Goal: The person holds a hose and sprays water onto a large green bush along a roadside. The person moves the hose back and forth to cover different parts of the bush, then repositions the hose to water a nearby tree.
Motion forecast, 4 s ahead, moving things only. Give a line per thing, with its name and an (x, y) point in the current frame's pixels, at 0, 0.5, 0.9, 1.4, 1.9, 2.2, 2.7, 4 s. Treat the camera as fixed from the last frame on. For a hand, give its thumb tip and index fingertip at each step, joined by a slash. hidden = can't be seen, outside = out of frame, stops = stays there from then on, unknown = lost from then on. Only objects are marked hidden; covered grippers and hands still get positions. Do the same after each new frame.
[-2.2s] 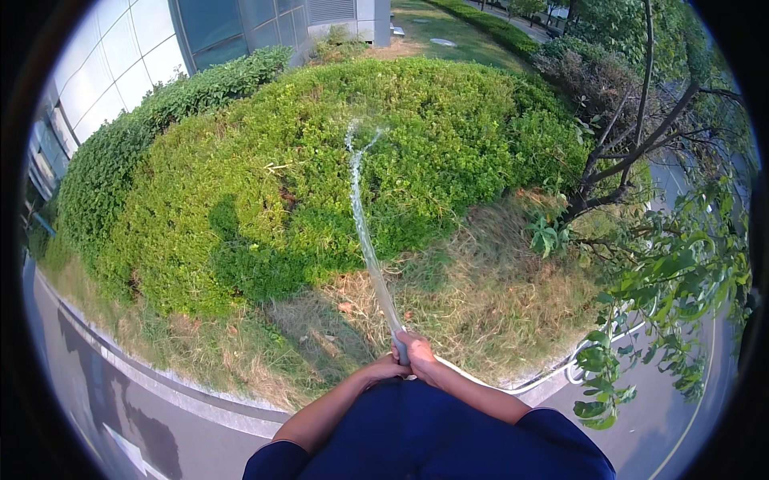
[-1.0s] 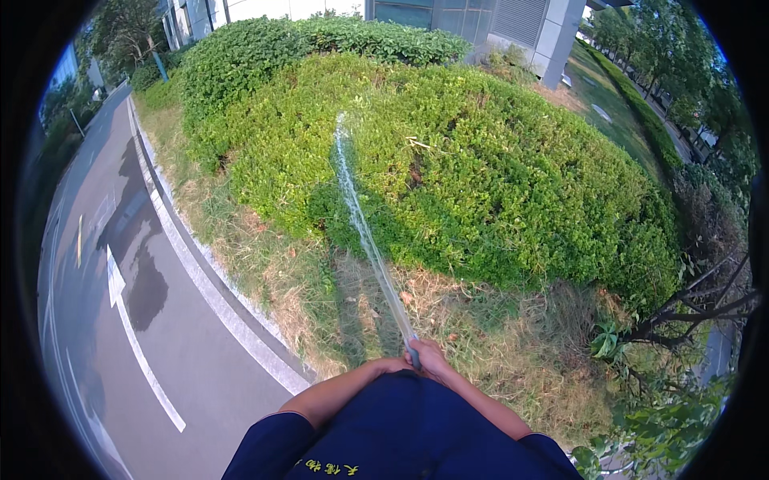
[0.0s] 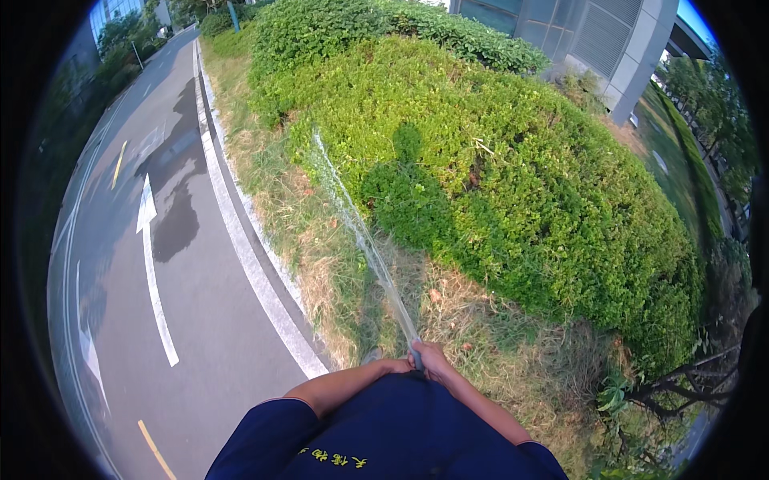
white-grey garden hose: (418, 360) (424, 362) (431, 369) (445, 378) (447, 376) (440, 370) (424, 360) (406, 354)
left hand: (422, 377)/(424, 377) (420, 381)/(423, 380) (423, 386)/(424, 386) (431, 393)/(428, 392) (438, 394)/(436, 389) (433, 386)/(433, 383) (419, 376)/(424, 375) (411, 371)/(413, 367)
right hand: (414, 341)/(410, 351) (429, 342)/(421, 349) (442, 349)/(433, 353) (465, 363)/(455, 364) (467, 360)/(455, 363) (456, 352)/(446, 356) (430, 339)/(422, 347) (401, 338)/(400, 351)

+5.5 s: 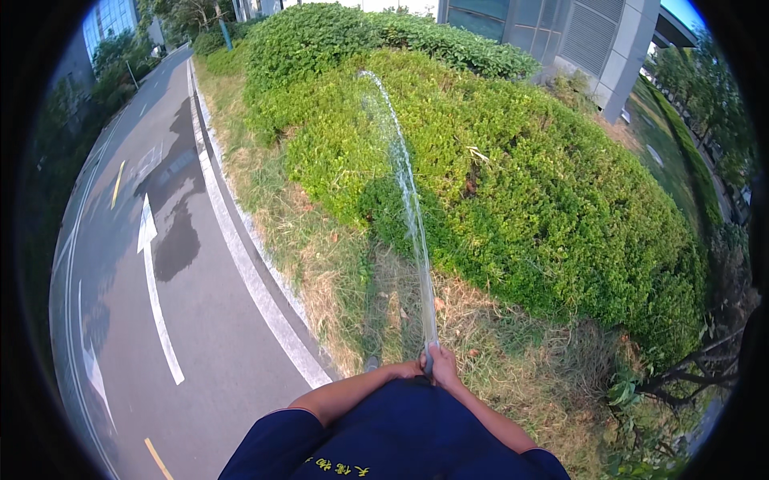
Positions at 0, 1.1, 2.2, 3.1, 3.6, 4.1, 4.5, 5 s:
white-grey garden hose: (428, 366) (434, 362) (421, 362) (421, 361) (428, 363) (435, 365) (423, 351) (421, 342)
left hand: (427, 381)/(431, 376) (433, 379)/(435, 376) (423, 378)/(427, 373) (426, 379)/(428, 374) (427, 382)/(433, 374) (441, 348)/(447, 363) (431, 317)/(437, 336) (426, 307)/(434, 327)
right hand: (431, 343)/(425, 355) (443, 339)/(433, 348) (418, 343)/(415, 354) (420, 342)/(416, 354) (432, 340)/(425, 350) (447, 334)/(436, 341) (437, 338)/(428, 338) (402, 365)/(410, 367)

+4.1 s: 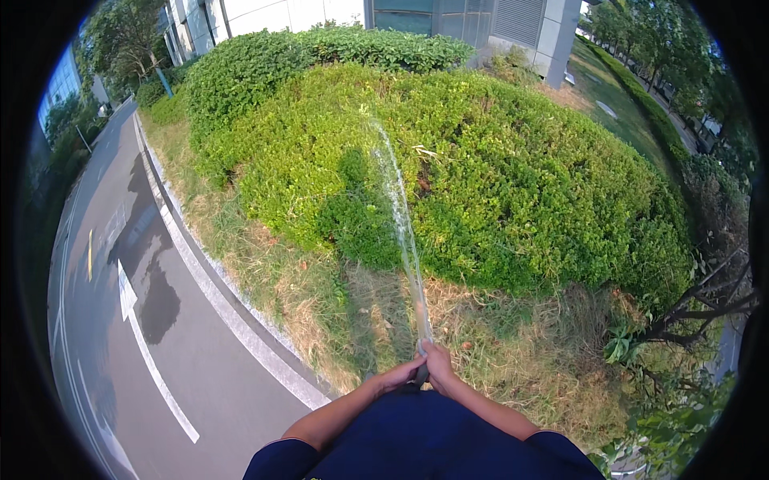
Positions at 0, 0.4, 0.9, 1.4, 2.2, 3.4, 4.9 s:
white-grey garden hose: (422, 372) (404, 362) (400, 354) (399, 357) (404, 359) (422, 361) (404, 363)
left hand: (423, 354)/(433, 367) (402, 328)/(413, 345) (394, 321)/(407, 337) (392, 327)/(406, 342) (403, 329)/(415, 344) (437, 338)/(439, 357) (405, 331)/(413, 346)
right hand: (425, 339)/(416, 348) (416, 346)/(407, 348) (389, 379)/(398, 379) (389, 382)/(398, 380) (390, 381)/(399, 378) (396, 381)/(402, 372) (391, 384)/(399, 384)

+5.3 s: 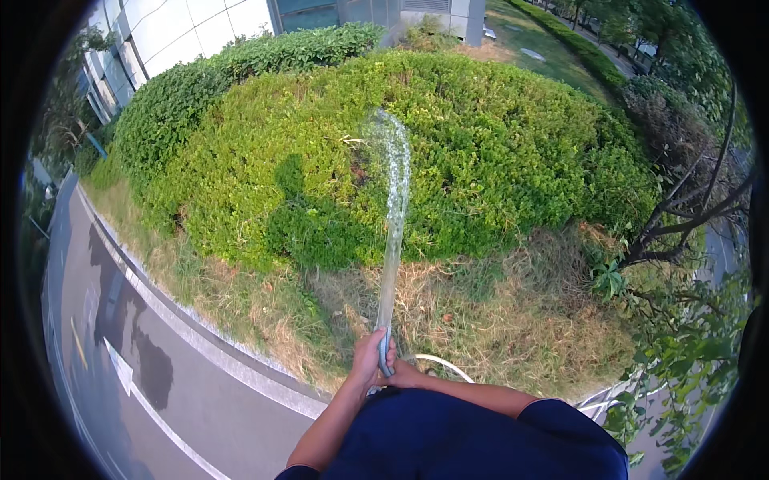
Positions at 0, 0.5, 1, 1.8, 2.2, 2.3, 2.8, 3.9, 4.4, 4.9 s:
white-grey garden hose: (383, 359) (387, 358) (391, 358) (387, 355) (394, 351) (400, 350) (427, 347) (437, 377) (436, 377) (431, 377)
left hand: (381, 328)/(391, 344) (387, 329)/(396, 345) (397, 330)/(403, 348) (389, 327)/(399, 344) (400, 324)/(407, 341) (406, 323)/(413, 341) (437, 320)/(446, 338) (452, 355)/(456, 371) (453, 358)/(454, 376) (442, 353)/(446, 370)
right hand: (374, 381)/(381, 377) (375, 381)/(378, 373) (376, 380)/(378, 370) (375, 378)/(381, 369) (380, 374)/(386, 361) (384, 373)/(392, 361) (409, 371)/(412, 357) (414, 394)/(417, 387) (409, 395)/(417, 391) (408, 391)/(410, 385)

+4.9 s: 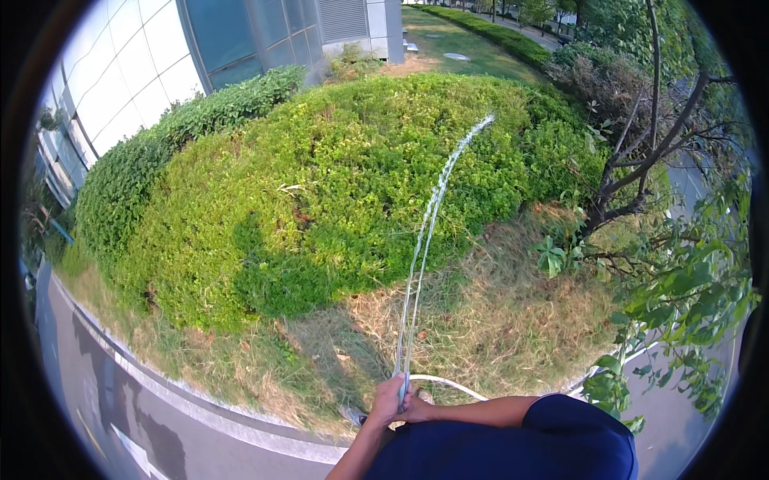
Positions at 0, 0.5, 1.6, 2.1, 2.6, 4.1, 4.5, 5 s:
white-grey garden hose: (401, 398) (383, 401) outside outside outside outside outside outside
left hand: (400, 374)/(409, 390) (351, 381)/(370, 388) outside outside unknown
right hand: (386, 417)/(389, 410) (388, 426)/(390, 415) outside outside outside outside outside (659, 477)/outside

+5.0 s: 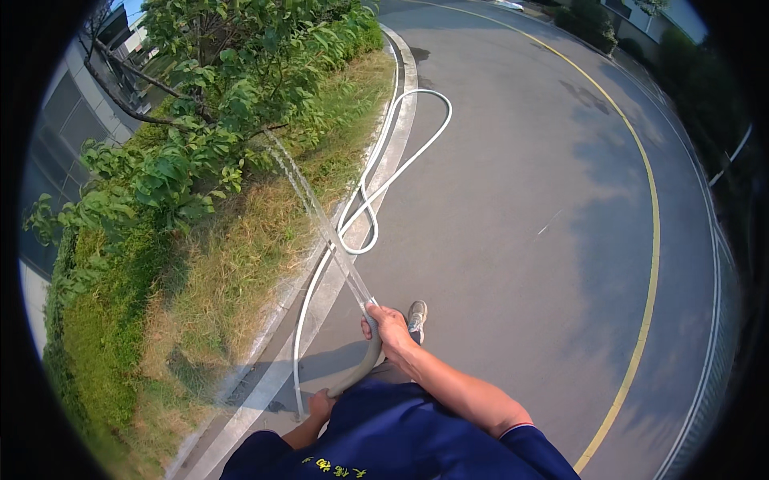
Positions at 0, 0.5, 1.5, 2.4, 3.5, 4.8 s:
white-grey garden hose: (362, 367) (440, 222) (517, 105) (522, 54) (494, 17) outside
left hand: (339, 393)/(331, 395) (408, 278)/(393, 282) (504, 145)/(498, 152) (521, 81)/(521, 85) (499, 35)/(498, 37) (461, 9)/(461, 11)
right hand: (367, 303)/(364, 317) (458, 143)/(456, 154) (514, 59)/(515, 63) (510, 27)/(512, 29) outside/(484, 1) outside

